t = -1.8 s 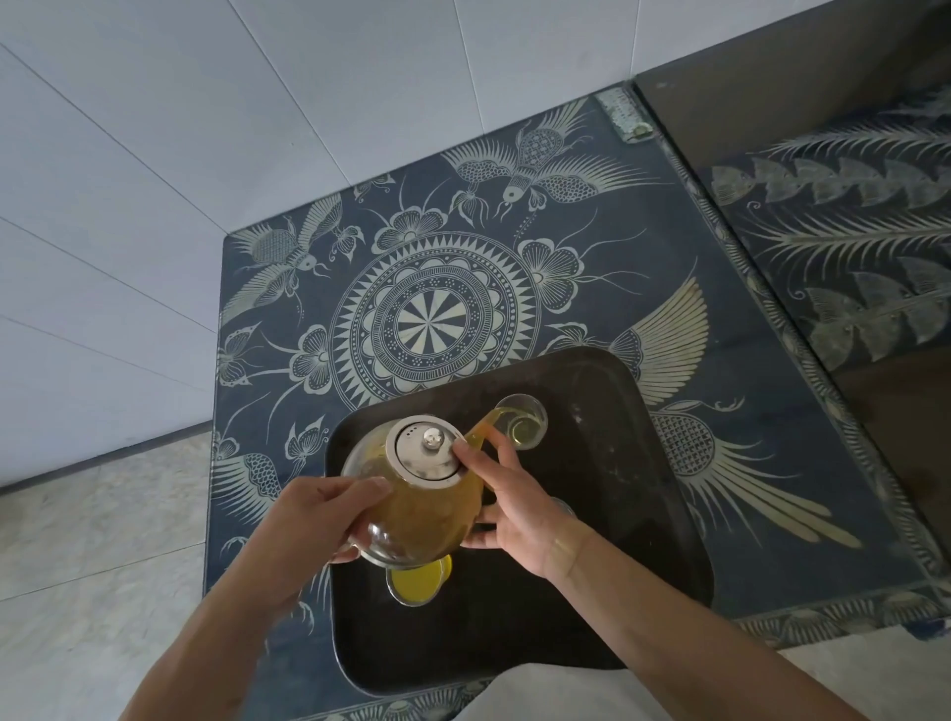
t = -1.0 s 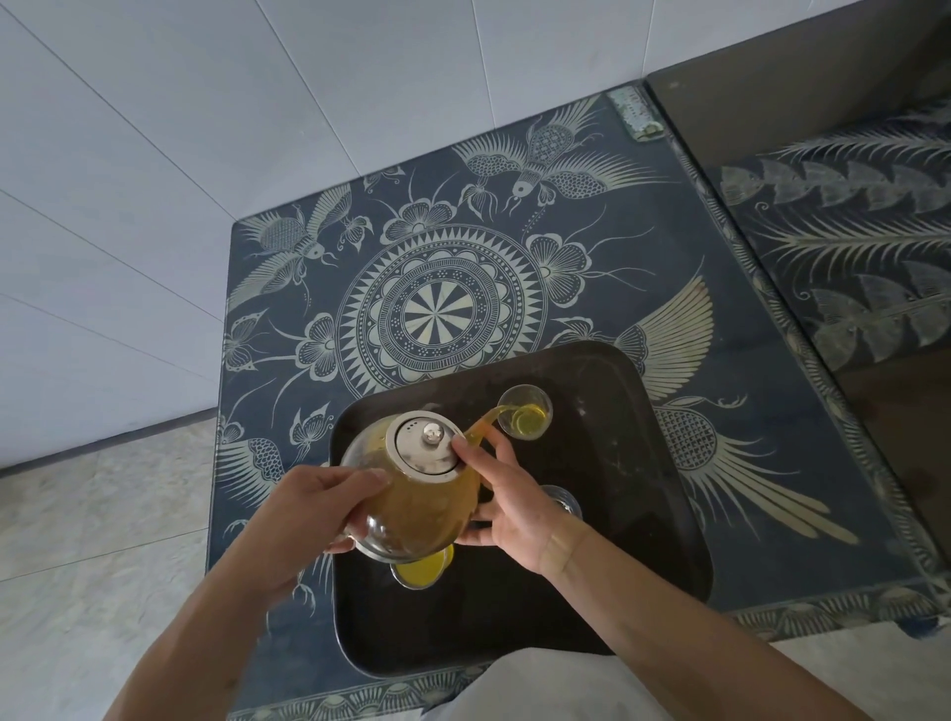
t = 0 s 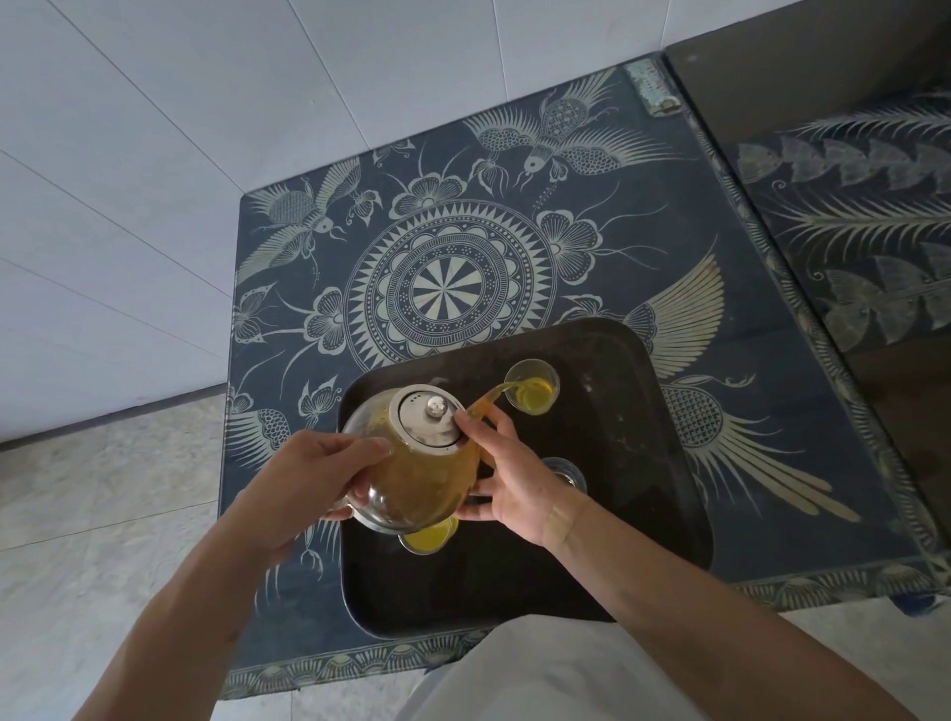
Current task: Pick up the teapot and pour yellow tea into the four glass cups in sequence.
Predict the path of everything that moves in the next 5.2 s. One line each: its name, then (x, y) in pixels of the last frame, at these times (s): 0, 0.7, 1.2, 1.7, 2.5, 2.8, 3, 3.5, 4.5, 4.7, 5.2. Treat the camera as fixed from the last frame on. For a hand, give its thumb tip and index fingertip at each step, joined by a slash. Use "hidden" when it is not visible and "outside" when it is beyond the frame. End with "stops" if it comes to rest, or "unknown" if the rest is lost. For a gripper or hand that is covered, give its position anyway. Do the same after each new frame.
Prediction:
glass teapot with metal lid: (412, 461) (407, 463) (408, 461) (409, 460) (408, 459) (410, 456) (413, 452) (428, 440) (408, 515) (412, 529) (421, 565)
left hand: (393, 441)/(389, 483) (385, 443)/(383, 489) (389, 445)/(377, 495) (390, 442)/(374, 493) (388, 442)/(361, 492) (392, 438)/(368, 487) (394, 437)/(372, 484) (407, 449)/(377, 491) (359, 558)/(342, 578) (363, 564)/(347, 594) (387, 588)/(351, 629)
right hand: (451, 418)/(464, 408) (448, 422)/(459, 411) (451, 423)/(458, 414) (452, 421)/(458, 412) (453, 421)/(459, 412) (454, 419)/(461, 410) (457, 415)/(467, 405) (465, 399)/(491, 378) (455, 476)/(489, 430) (466, 493)/(498, 446) (482, 528)/(506, 479)

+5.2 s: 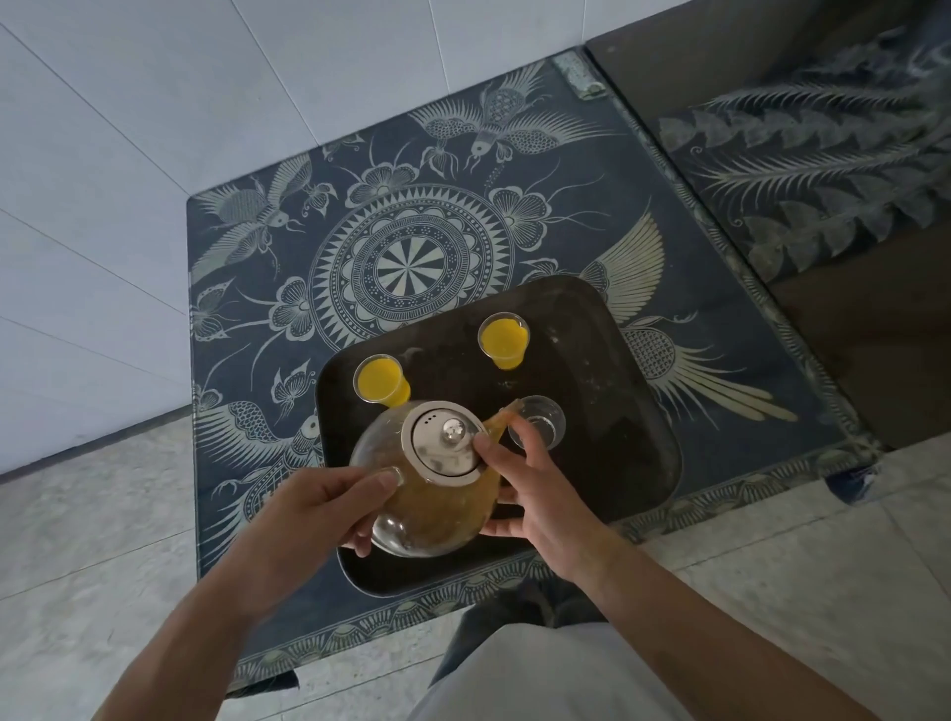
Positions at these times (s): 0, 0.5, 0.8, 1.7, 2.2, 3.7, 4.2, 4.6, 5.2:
glass teapot with metal lid: (425, 479) (431, 484) (435, 483) (423, 483) (410, 483) (397, 479) stops
left hand: (400, 483)/(367, 537) (416, 474)/(378, 535) (428, 473)/(385, 531) (413, 467)/(368, 529) (394, 477)/(356, 528) (377, 465)/(353, 522) (369, 464)/(339, 521) (369, 464)/(340, 524) (374, 460)/(350, 519)
right hand: (478, 439)/(492, 411) (486, 447)/(495, 420) (490, 447)/(497, 423) (481, 446)/(485, 424) (470, 448)/(473, 428) (458, 450)/(462, 434) stops

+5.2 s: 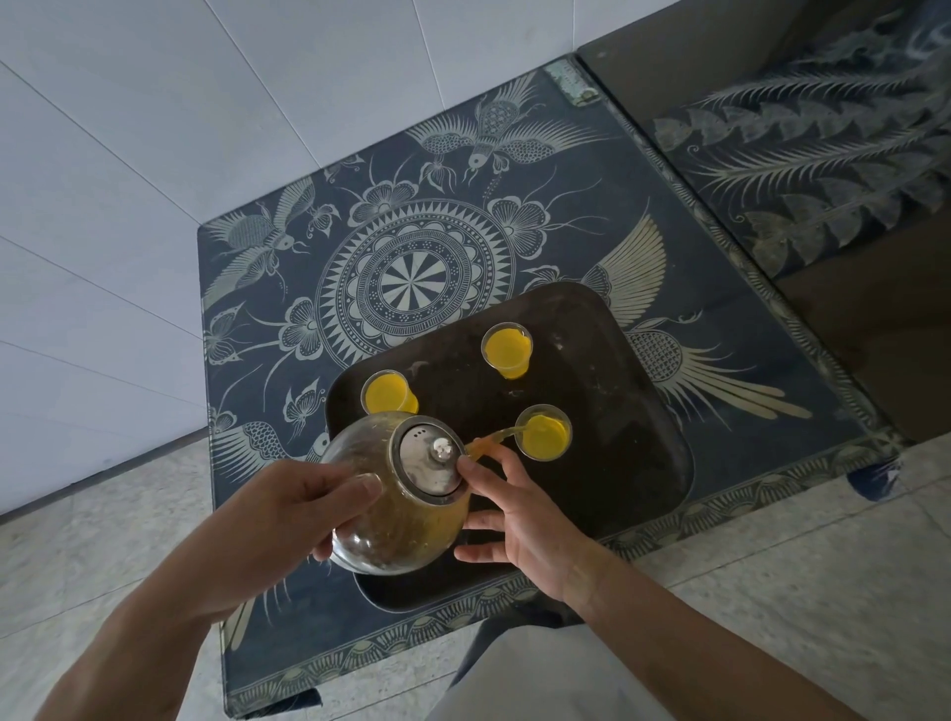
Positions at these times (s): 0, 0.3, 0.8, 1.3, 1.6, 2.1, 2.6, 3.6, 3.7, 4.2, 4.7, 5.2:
glass teapot with metal lid: (397, 492) (398, 493) (401, 490) (399, 487) (399, 486) (407, 481) (429, 450) (264, 453) (259, 457) (237, 476) (251, 480) (241, 476)
left hand: (378, 478)/(355, 539) (380, 478)/(358, 536) (381, 474)/(365, 533) (381, 469)/(361, 530) (381, 468)/(367, 527) (390, 470)/(357, 530) (381, 476)/(346, 526) (203, 520)/(206, 569) (197, 525)/(203, 568) (183, 529)/(211, 556) (212, 525)/(238, 549) (208, 517)/(229, 539)
right hand: (458, 464)/(464, 447) (459, 463)/(464, 446) (460, 461)/(464, 445) (459, 458)/(464, 444) (460, 460)/(465, 444) (469, 453)/(478, 432) (469, 418)/(498, 371) (217, 418)/(254, 351) (204, 425)/(237, 356) (190, 453)/(204, 404) (201, 461)/(218, 411) (191, 458)/(199, 411)

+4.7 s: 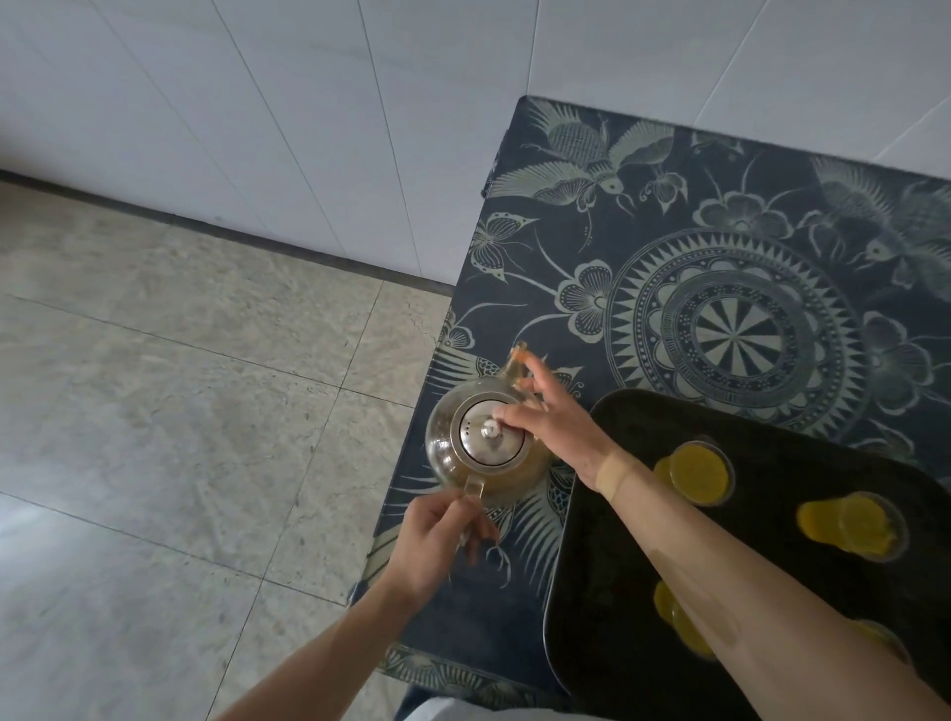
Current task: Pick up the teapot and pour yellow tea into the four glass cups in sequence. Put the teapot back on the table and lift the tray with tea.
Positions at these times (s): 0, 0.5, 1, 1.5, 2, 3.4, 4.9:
dark rectangular serving tray: (765, 583) (765, 583) (765, 583) (765, 583) (765, 583) (748, 588) (731, 578)
left hand: (476, 498)/(484, 538) (482, 491)/(493, 531) (478, 491)/(495, 530) (477, 493)/(482, 526) (503, 510)/(488, 499) (598, 542)/(558, 508) (571, 524)/(569, 490)
right hand: (488, 410)/(508, 352) (483, 402)/(500, 344) (485, 404)/(503, 358) (508, 457)/(525, 402) (633, 536)/(637, 466) outside outside/(937, 604)

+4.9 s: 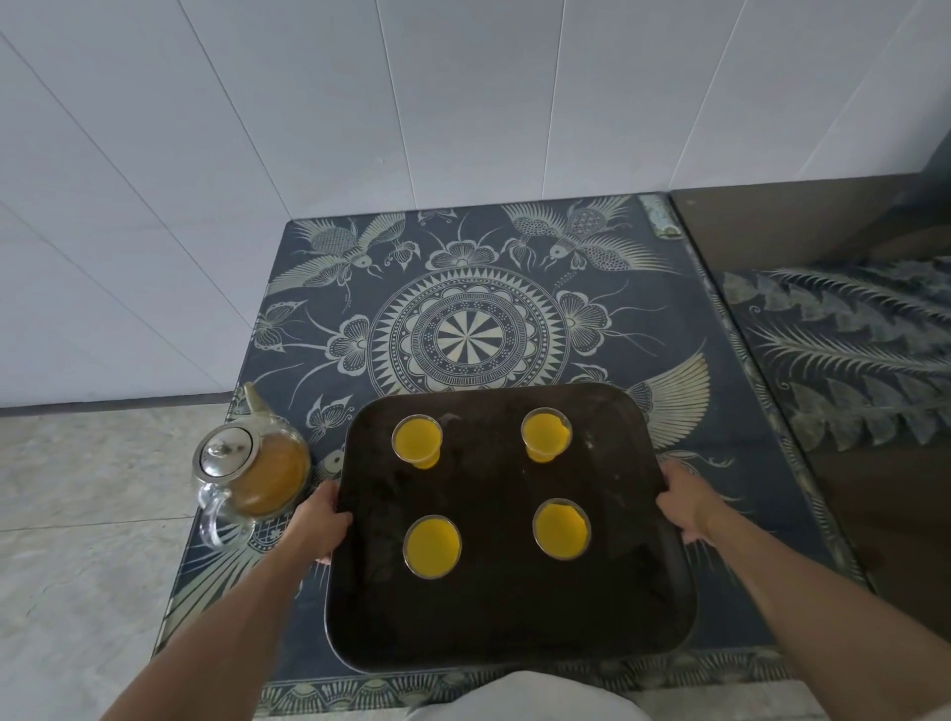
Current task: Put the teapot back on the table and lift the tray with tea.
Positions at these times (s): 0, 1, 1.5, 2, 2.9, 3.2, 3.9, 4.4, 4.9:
dark rectangular serving tray: (507, 522) (494, 556) (481, 615) (397, 714) outside outside outside outside outside
left hand: (346, 518)/(347, 493) (318, 621)/(313, 585) outside/(282, 718) outside outside outside unknown
right hand: (663, 500)/(652, 480) (629, 489)/(625, 476) (610, 501)/(598, 490) (525, 544)/(509, 533) outside outside outside outside outside

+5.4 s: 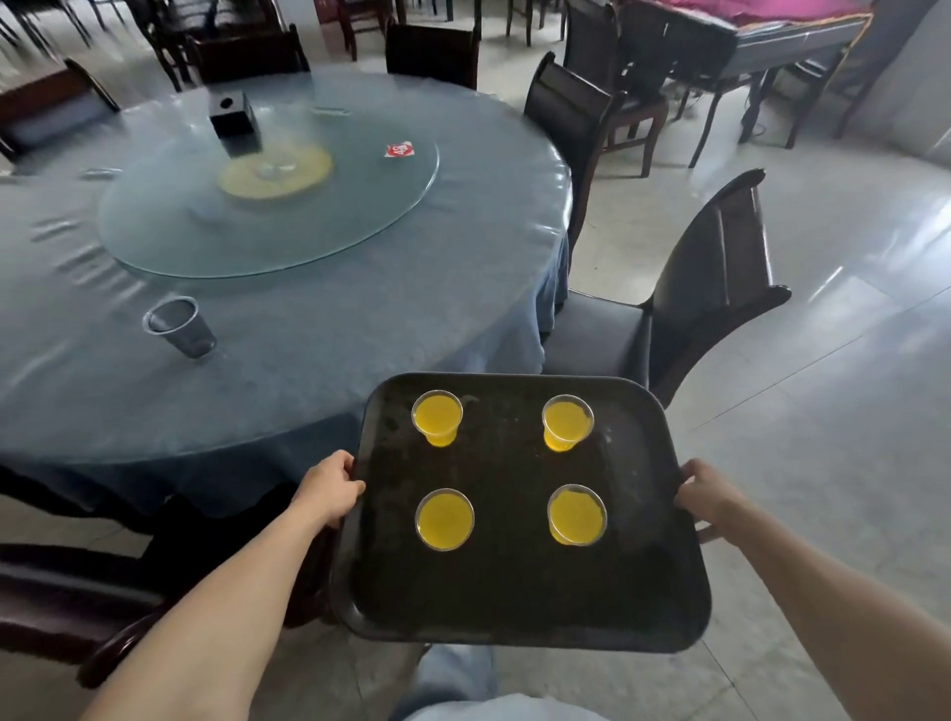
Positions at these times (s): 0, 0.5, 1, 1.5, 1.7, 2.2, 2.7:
dark rectangular serving tray: (519, 505) (457, 432) (413, 390) (393, 350) (389, 335) (369, 326) (369, 325)
left hand: (361, 480)/(358, 475) (311, 424)/(309, 416) (276, 404)/(273, 400) (272, 392)/(269, 391) (274, 387)/(270, 387) (266, 383)/(262, 382) (268, 376)/(256, 383)
right hand: (684, 502)/(672, 485) (598, 413)/(587, 401) (534, 354)/(527, 346) (488, 292)/(480, 293) (473, 278)/(465, 279) (444, 266)/(435, 267) (439, 267)/(432, 266)

